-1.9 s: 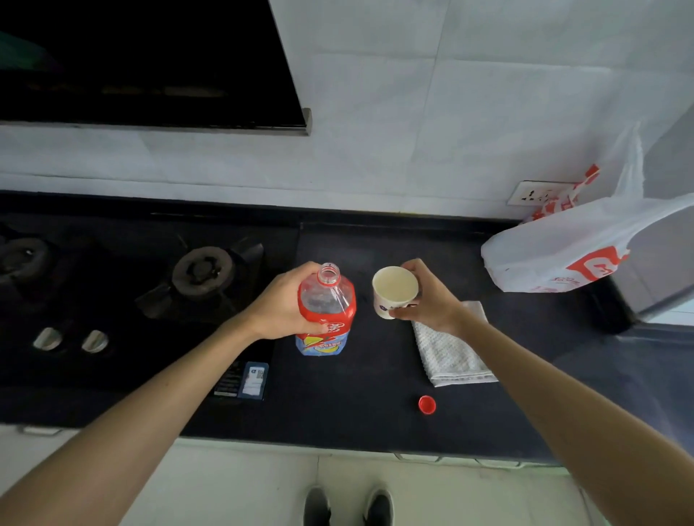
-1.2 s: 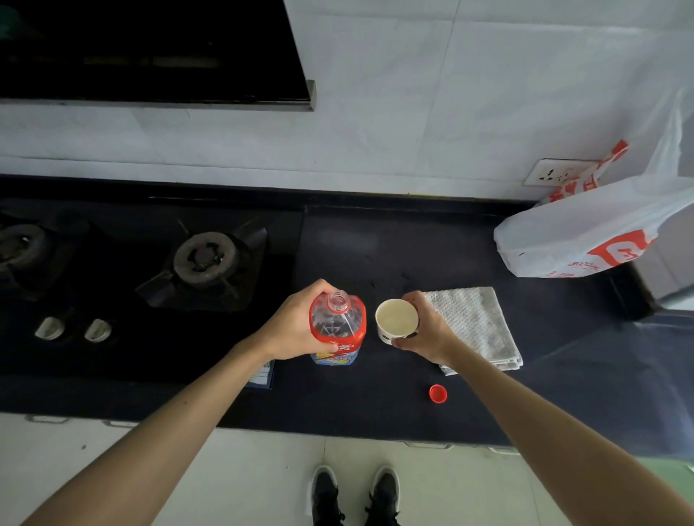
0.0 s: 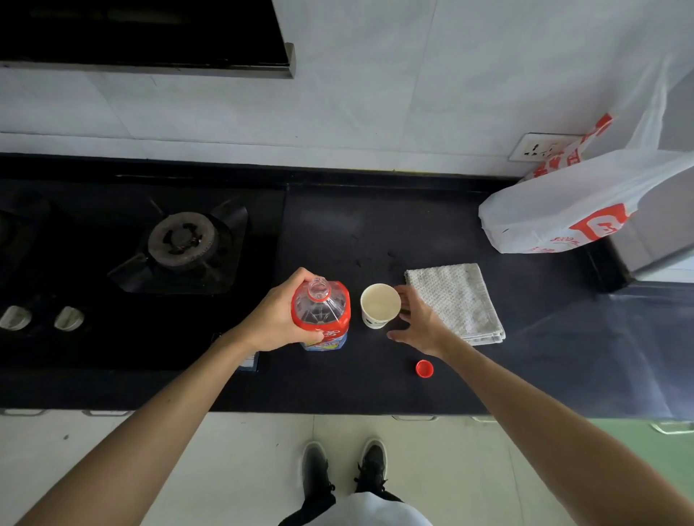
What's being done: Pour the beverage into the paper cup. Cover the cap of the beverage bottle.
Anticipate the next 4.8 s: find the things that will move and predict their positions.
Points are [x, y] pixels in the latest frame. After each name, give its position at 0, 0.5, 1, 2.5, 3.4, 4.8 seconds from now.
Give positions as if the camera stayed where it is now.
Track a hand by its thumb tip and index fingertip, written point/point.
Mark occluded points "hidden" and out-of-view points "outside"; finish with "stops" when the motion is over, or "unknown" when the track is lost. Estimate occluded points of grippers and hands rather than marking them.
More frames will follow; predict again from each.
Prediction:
red bottle cap: [424, 369] [424, 369] [421, 362] [315, 292] stops
right hand: [389, 338]/[394, 295] [418, 365]/[424, 345] [419, 367]/[414, 350] [310, 296]/[298, 280] [299, 297]/[318, 270] [308, 299]/[310, 277]

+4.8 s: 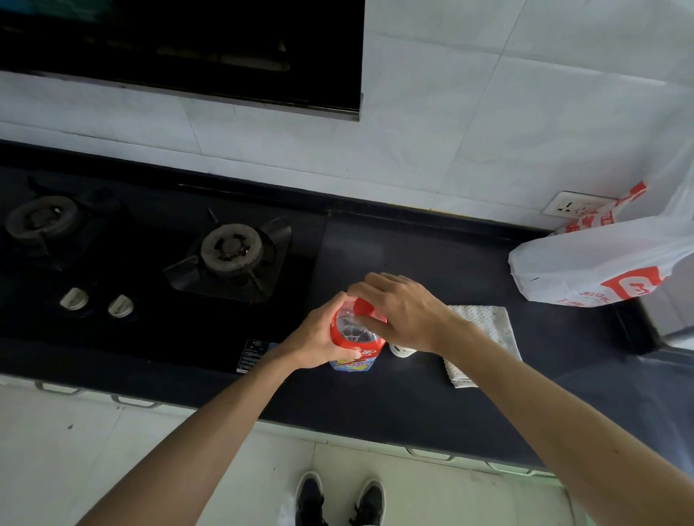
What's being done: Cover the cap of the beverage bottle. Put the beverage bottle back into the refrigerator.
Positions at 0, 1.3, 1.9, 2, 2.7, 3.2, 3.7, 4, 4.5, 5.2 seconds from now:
iced tea bottle with red and blue label: [356, 338] [356, 317] [357, 194] [360, 177] [369, 187] [40, 356] hidden hidden hidden hidden
red bottle cap: [363, 308] [370, 270] [379, 91] [384, 62] [386, 15] outside hidden hidden hidden hidden
left hand: [364, 352]/[363, 303] [338, 344]/[326, 294] [314, 219]/[334, 216] [297, 189]/[332, 204] [232, 202]/[301, 224] outside/[77, 370] unknown
right hand: [354, 316]/[356, 296] [357, 326]/[362, 275] [362, 187]/[378, 118] [365, 166]/[383, 95] [386, 160]/[374, 59] outside unknown

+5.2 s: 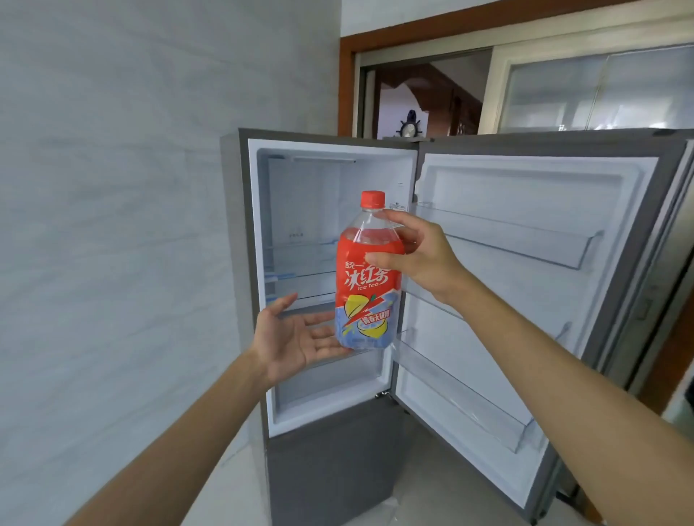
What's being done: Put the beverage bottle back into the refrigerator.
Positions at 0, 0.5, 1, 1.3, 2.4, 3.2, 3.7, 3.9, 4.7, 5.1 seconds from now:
iced tea bottle with red and blue label: [368, 279] [350, 261] [330, 230] [324, 227] [306, 230] [303, 233] stops
red bottle cap: [373, 200] [352, 199] [329, 183] [322, 184] [306, 196] [302, 202] stops
left hand: [307, 293]/[341, 317] [298, 277]/[329, 299] [290, 245]/[313, 261] [288, 242]/[309, 256] [276, 242]/[291, 250] [276, 244]/[287, 250] [280, 243]/[290, 249] [282, 240]/[291, 246] [306, 280]/[295, 268] [312, 297]/[302, 279]
right hand: [368, 254]/[374, 215] [350, 240]/[354, 212] [331, 216]/[334, 194] [323, 213]/[326, 194] [307, 221]/[305, 205] [304, 225]/[300, 211] [305, 227]/[301, 214] [304, 227]/[301, 214] [323, 280]/[325, 259] [337, 301]/[338, 277]

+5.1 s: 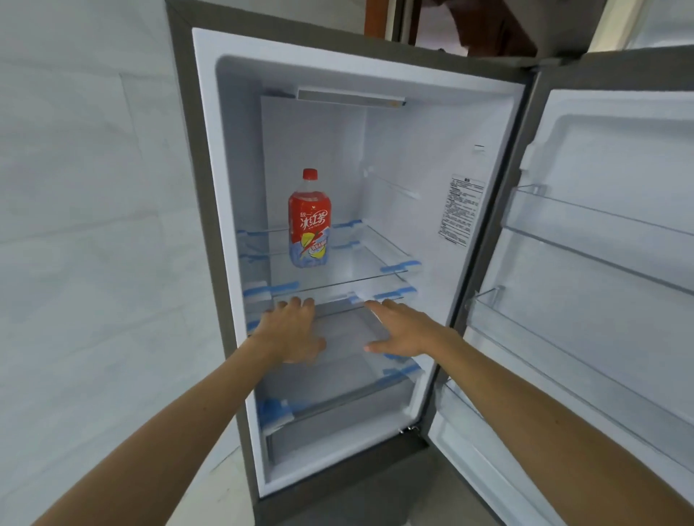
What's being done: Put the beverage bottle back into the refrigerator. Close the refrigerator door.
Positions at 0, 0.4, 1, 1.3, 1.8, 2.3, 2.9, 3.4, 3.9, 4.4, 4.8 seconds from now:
gray refrigerator door: [586, 298] [586, 298] [586, 298] [586, 298] [586, 298] [586, 298] [589, 327] [598, 334] [597, 343] [536, 341] [460, 335]
left hand: [324, 340]/[308, 302] [348, 387]/[328, 347] outside/[457, 457] outside/[577, 489] outside outside outside outside outside outside outside
right hand: [365, 347]/[366, 299] [408, 391]/[406, 334] outside/[561, 472] outside outside outside outside outside outside unknown

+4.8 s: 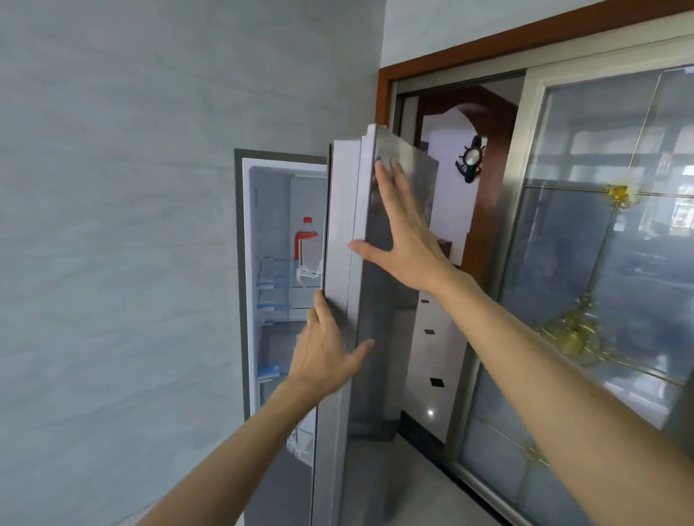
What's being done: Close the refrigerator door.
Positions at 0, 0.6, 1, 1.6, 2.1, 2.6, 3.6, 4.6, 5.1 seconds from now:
gray refrigerator door: [369, 309] [331, 293] [318, 281] [322, 261] [331, 255] [331, 252] [319, 256] [300, 271] [300, 271]
left hand: [375, 338]/[320, 285] [289, 312]/[267, 273] [268, 294]/[238, 260] [260, 275]/[233, 249] [256, 269]/[240, 245] [255, 265]/[244, 244] [253, 264]/[241, 241] [258, 310]/[251, 294] [334, 389]/[352, 350]
right hand: [348, 240]/[383, 162] [262, 223]/[281, 164] [240, 216]/[256, 168] [231, 210]/[242, 173] [230, 211]/[237, 176] [231, 209]/[237, 176] [233, 209]/[238, 177] [295, 331]/[323, 306] [360, 393]/[406, 361]

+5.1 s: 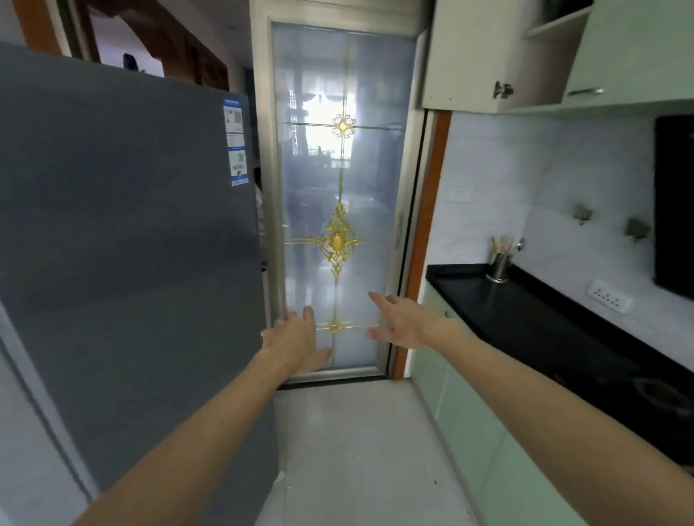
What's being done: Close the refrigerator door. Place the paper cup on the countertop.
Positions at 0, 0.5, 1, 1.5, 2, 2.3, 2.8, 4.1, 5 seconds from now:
left hand: [331, 348]/[306, 312] [505, 366]/[483, 320] outside/[667, 364] outside outside outside outside outside outside
right hand: [365, 330]/[369, 287] [549, 359]/[553, 312] outside outside outside unknown

